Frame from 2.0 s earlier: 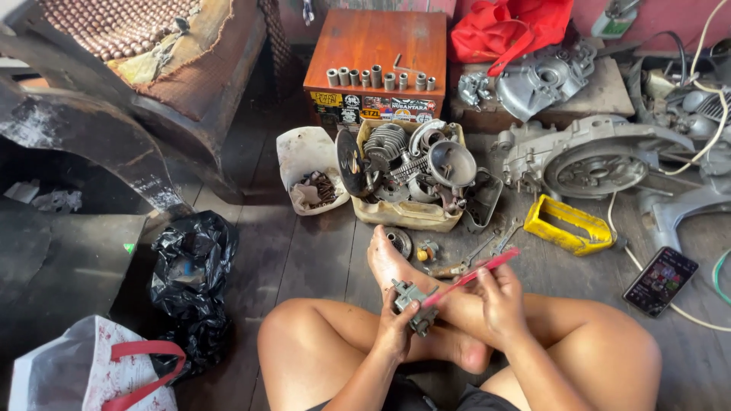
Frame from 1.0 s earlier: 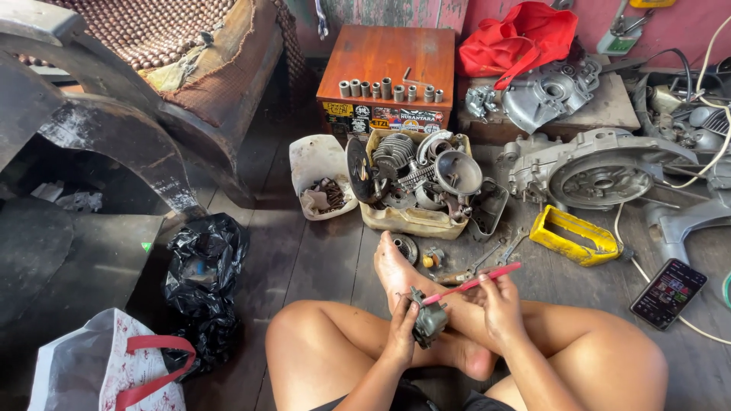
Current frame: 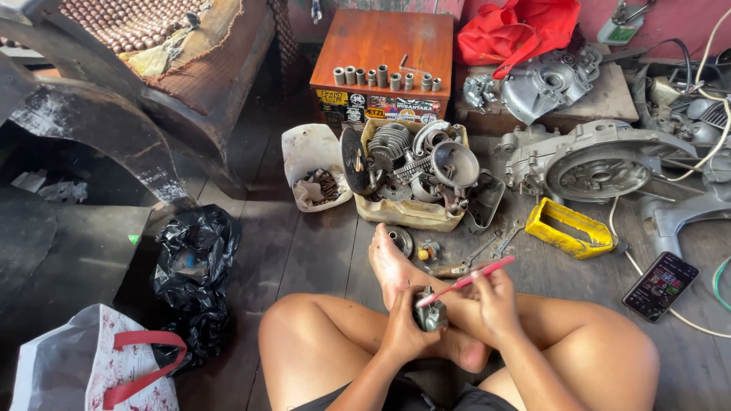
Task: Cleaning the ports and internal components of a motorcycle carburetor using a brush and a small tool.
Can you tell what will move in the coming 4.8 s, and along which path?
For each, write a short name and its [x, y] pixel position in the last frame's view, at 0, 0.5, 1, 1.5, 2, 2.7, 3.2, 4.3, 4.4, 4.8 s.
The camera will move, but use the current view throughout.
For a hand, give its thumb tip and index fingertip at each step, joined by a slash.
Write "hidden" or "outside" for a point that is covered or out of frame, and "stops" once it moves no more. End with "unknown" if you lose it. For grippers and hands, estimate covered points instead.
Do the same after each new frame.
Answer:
gray metal carburetor body: [428, 312] [425, 322] [424, 317] [424, 312] [415, 301] [420, 303] [399, 292] [442, 287] [445, 287] [425, 275]
red toothbrush: [465, 281] [467, 279] [456, 287] [459, 282] [466, 279] [497, 258] [500, 265] [513, 282] [514, 282] [502, 278]
left hand: [441, 329]/[425, 288] [438, 338]/[413, 289] [443, 327]/[418, 283] [441, 326]/[418, 285] [437, 320]/[413, 279] [436, 317]/[408, 272] [360, 275]/[409, 242] [400, 268]/[470, 231] [396, 265]/[466, 225] [389, 263]/[391, 227]
right hand: [474, 275]/[472, 270] [475, 275]/[474, 268] [467, 275]/[465, 270] [476, 270]/[473, 272] [482, 271]/[483, 270] [507, 257]/[510, 255] [523, 265]/[517, 261] [508, 280]/[505, 275] [506, 280]/[505, 275] [512, 278]/[508, 274]

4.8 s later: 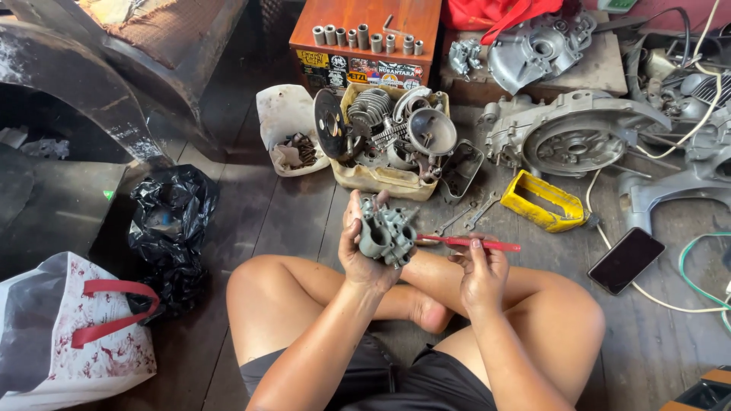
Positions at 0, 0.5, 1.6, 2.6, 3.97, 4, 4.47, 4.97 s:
gray metal carburetor body: [386, 233] [379, 240] [375, 212] [381, 245] [259, 180] [256, 181] [263, 192] [268, 180]
red toothbrush: [467, 242] [460, 248] [454, 252] [405, 255] [418, 244] stops
left hand: [350, 218]/[358, 185] [339, 219]/[365, 193] [359, 203]/[347, 201] [370, 257]/[382, 252] [269, 182]/[236, 171] [268, 183]/[230, 173] [246, 193]/[243, 191] [234, 186]/[263, 171]
right hand: [476, 242]/[474, 238] [473, 247]/[471, 242] [465, 253]/[465, 247] [404, 264]/[404, 249] [415, 253]/[407, 248] stops

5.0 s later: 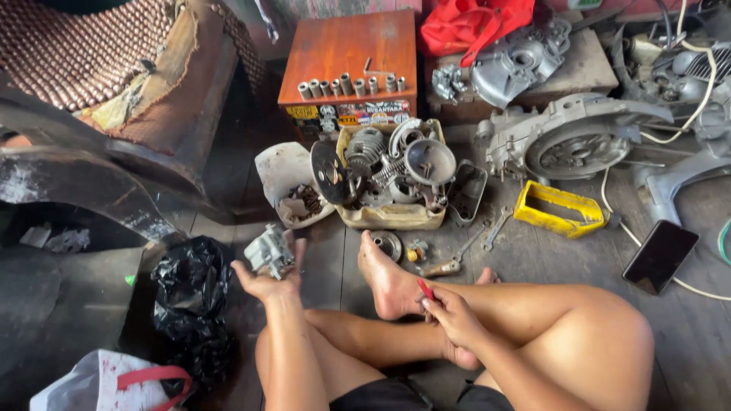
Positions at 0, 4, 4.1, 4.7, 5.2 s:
gray metal carburetor body: [270, 251] [367, 270] [372, 277] [419, 324] [393, 288]
red toothbrush: [427, 292] [363, 236] [371, 239] [460, 300] [457, 307]
left hand: [238, 265]/[264, 243] [364, 272]/[366, 252] [370, 281]/[372, 258] [421, 334]/[420, 288] [384, 285]/[394, 274]
right hand: [426, 306]/[418, 304] [303, 172]/[311, 140] [337, 220]/[342, 188] [476, 310]/[472, 306] [463, 315]/[457, 311]

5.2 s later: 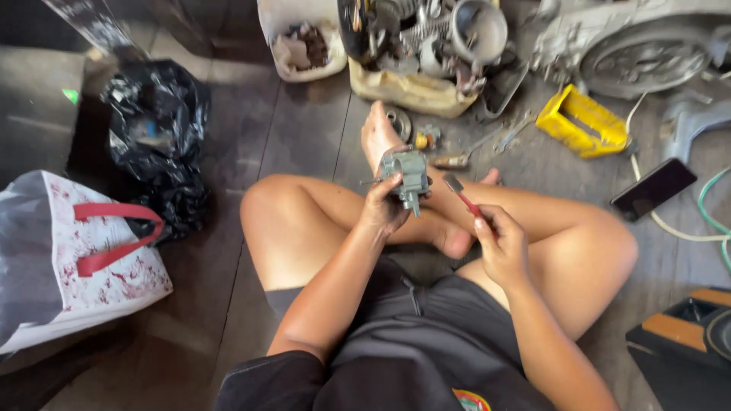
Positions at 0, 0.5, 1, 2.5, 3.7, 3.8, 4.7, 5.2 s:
gray metal carburetor body: [405, 176] [407, 182] [392, 197] [405, 179] [412, 182] [410, 182] [394, 175] [397, 181]
red toothbrush: [473, 209] [443, 204] [435, 199] [467, 178] [450, 185] [482, 161] [456, 173] [461, 181]
left hand: [398, 171]/[407, 159] [411, 183]/[403, 139] [401, 202]/[390, 158] [416, 189]/[412, 156] [415, 198]/[410, 150] [415, 196]/[409, 150] [398, 171]/[396, 155] [404, 192]/[405, 159]
right hand: [477, 219]/[470, 212] [455, 198]/[448, 200] [449, 198]/[447, 202] [461, 179]/[463, 185] [464, 179]/[473, 183] [482, 171]/[489, 177] [460, 179]/[468, 183] [459, 184]/[466, 187]

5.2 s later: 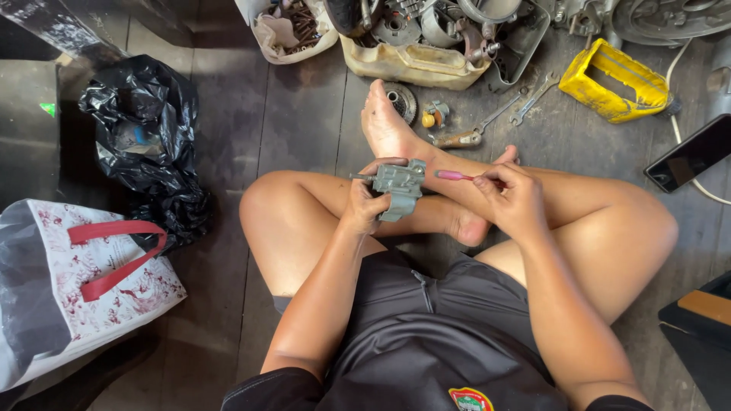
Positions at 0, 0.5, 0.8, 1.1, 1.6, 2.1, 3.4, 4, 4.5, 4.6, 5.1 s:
gray metal carburetor body: [399, 187] [408, 175] [405, 187] [434, 191] [473, 197] [492, 196] [447, 241] [433, 250] [426, 263] [429, 258] [443, 265]
red toothbrush: [471, 178] [462, 190] [468, 175] [502, 184] [609, 232] [613, 226] [509, 234] [475, 247] [485, 229] [469, 236] [480, 269]
left hand: [407, 199]/[406, 162] [400, 176]/[396, 146] [400, 182]/[408, 151] [442, 199]/[429, 158] [471, 242]/[466, 156] [483, 247]/[491, 151] [470, 287]/[457, 210] [450, 294]/[444, 224] [433, 303]/[436, 232] [436, 304]/[438, 235] [454, 312]/[458, 252]
right hand: [469, 182]/[477, 184] [466, 187]/[468, 190] [473, 178]/[475, 182] [467, 207]/[473, 158] [477, 243]/[507, 167] [500, 242]/[537, 167] [504, 198]/[525, 201] [467, 204]/[501, 207] [477, 197]/[496, 212] [472, 201]/[495, 213] [482, 230]/[493, 240]

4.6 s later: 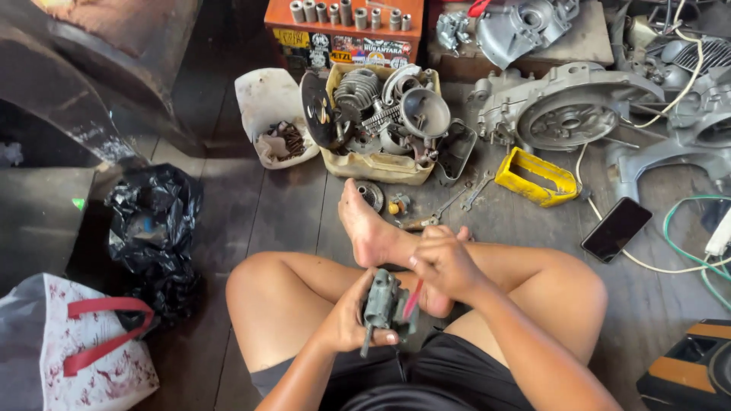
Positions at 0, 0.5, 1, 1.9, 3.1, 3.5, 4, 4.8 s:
gray metal carburetor body: [387, 304] [397, 306] [389, 314] [393, 315] [399, 303] [400, 293] [400, 283] [393, 286]
red toothbrush: [419, 285] [428, 310] [431, 299] [423, 281] [441, 267] [425, 278] [436, 278] [452, 234]
left hand: [394, 344]/[394, 285] [408, 348]/[408, 295] [399, 354]/[397, 292] [400, 350]/[396, 291] [405, 341]/[404, 284] [407, 334]/[408, 279] [415, 323]/[402, 270] [414, 309]/[397, 268]
right hand: [418, 255]/[437, 266] [426, 276]/[437, 286] [424, 265]/[436, 274] [425, 251]/[431, 261] [435, 247]/[449, 261] [426, 248]/[440, 260] [429, 234]/[447, 260] [453, 221]/[446, 242]

